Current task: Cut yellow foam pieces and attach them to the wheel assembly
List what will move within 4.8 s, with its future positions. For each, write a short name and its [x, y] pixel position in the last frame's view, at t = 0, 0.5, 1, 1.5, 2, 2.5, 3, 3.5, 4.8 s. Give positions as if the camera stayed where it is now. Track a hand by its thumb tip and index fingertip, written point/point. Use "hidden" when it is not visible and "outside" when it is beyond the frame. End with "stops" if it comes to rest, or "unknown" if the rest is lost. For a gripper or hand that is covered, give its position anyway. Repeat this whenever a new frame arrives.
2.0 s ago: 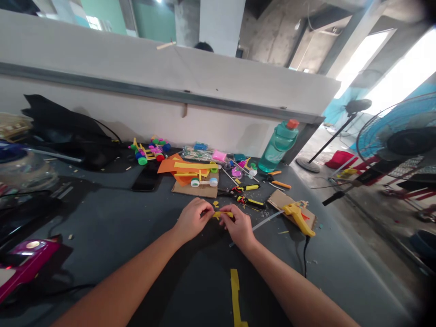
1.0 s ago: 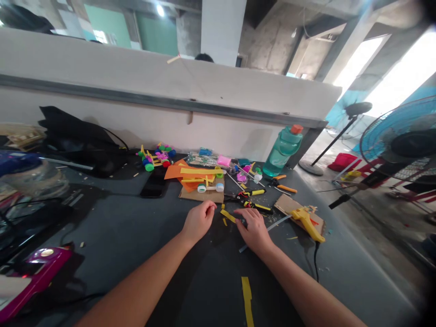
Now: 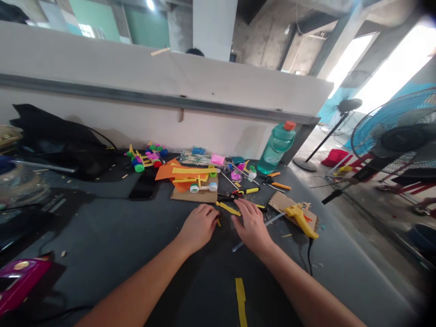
short yellow foam piece: [228, 209] [228, 209] [228, 209] [228, 197] [230, 200] [220, 199] [225, 201] [226, 206] hidden
left hand: [215, 220]/[219, 216] [220, 218]/[224, 216] [230, 219]/[231, 223] [224, 207]/[228, 202] [223, 210]/[225, 215] [220, 206]/[221, 211] [224, 206]/[226, 209] [225, 211]/[226, 217] [215, 208]/[219, 197]
right hand: [236, 215]/[235, 202] [253, 205]/[250, 202] [248, 204]/[244, 200] [236, 210]/[235, 212] [231, 212]/[229, 215] [231, 210]/[230, 215] [227, 211]/[225, 204] [229, 212]/[228, 215] [230, 183]/[226, 180]

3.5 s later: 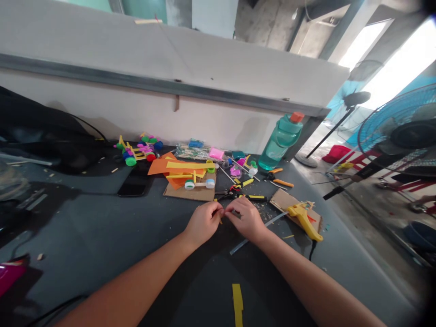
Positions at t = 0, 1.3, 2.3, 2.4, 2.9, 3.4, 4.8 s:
bottle-cap wheel assembly: [200, 183] [200, 183] [200, 183] [200, 183] [200, 183] [200, 183] [201, 225]
left hand: [223, 210]/[223, 216] [211, 206]/[216, 194] [212, 205]/[217, 196] [211, 203]/[215, 197] [217, 203]/[215, 212] [224, 211]/[218, 220] [189, 217]/[193, 207]
right hand: [226, 211]/[226, 215] [229, 179]/[225, 175] [228, 182]/[224, 178] [233, 189]/[228, 185] [234, 199]/[230, 188] [224, 191]/[221, 181] [207, 227]/[209, 223]

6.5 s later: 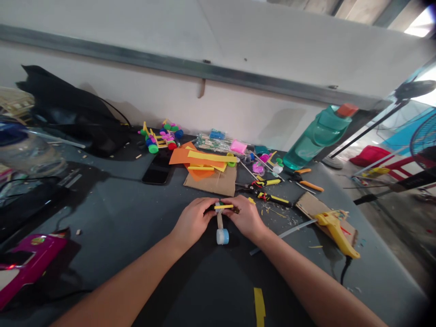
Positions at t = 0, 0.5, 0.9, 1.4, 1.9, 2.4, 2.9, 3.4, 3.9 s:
bottle-cap wheel assembly: [221, 223] [222, 224] [222, 224] [221, 224] [218, 204] [217, 176] stops
left hand: [214, 211]/[220, 201] [213, 217]/[218, 197] [213, 211]/[216, 206] [211, 209]/[213, 210] [197, 199]/[200, 195] [194, 201]/[201, 192] [198, 199]/[203, 194] [222, 222]/[210, 233] [217, 218]/[224, 208]
right hand: [227, 210]/[220, 202] [241, 213]/[230, 202] [228, 208]/[225, 207] [228, 207]/[231, 204] [229, 212]/[232, 211] [227, 180]/[227, 175] [242, 208]/[238, 204] [247, 229]/[249, 236] [244, 230]/[246, 236]

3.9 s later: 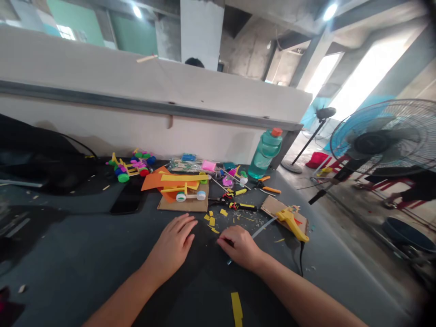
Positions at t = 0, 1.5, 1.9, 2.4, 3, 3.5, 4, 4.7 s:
wide yellow foam strip: [183, 177] [212, 197] [208, 242] [212, 237] [209, 239] [204, 235] [202, 231] [201, 229]
left hand: [192, 234]/[199, 224] [196, 236]/[202, 236] [204, 233]/[206, 243] [182, 220]/[183, 233] [206, 236]/[206, 242] [199, 230]/[198, 239] [197, 227]/[196, 236] [209, 238]/[214, 235]
right hand: [219, 240]/[221, 246] [223, 201]/[221, 196] [224, 253]/[220, 236] [233, 239]/[230, 243] [226, 250]/[222, 245] [228, 247]/[223, 245] [230, 243]/[231, 246] [231, 247]/[228, 250]

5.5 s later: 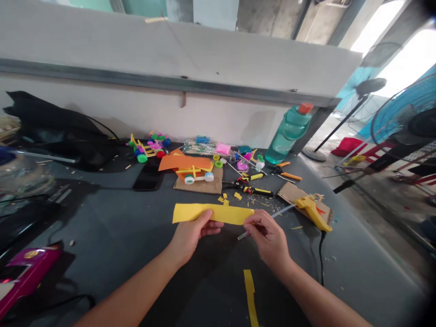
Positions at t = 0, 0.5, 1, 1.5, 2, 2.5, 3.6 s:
wide yellow foam strip: [213, 213] [226, 205] stops
left hand: [212, 211]/[214, 212] [170, 179]/[180, 174] [171, 171]/[184, 164] [159, 165]/[143, 159] [166, 169]/[140, 161] unknown
right hand: [247, 223]/[246, 226] [252, 213]/[253, 215] stops

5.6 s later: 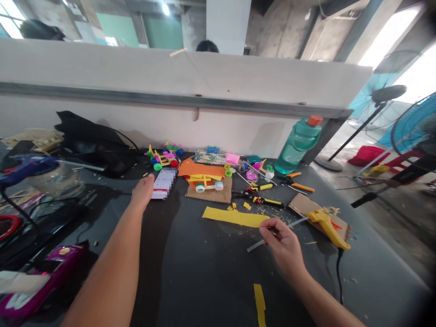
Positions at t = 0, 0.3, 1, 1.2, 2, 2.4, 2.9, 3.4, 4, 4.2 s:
wide yellow foam strip: [235, 217] [232, 221] [215, 227] [206, 238] [211, 235] [241, 229] [247, 221] [256, 210] [253, 216] [249, 232]
right hand: [260, 227]/[262, 229] [258, 228]/[260, 230] [255, 236]/[249, 234] [255, 238]/[247, 232] [255, 235]/[250, 235] [267, 240]/[250, 227] [267, 223]/[267, 223] [284, 213]/[288, 216] [277, 216]/[285, 220] [265, 230]/[267, 234]

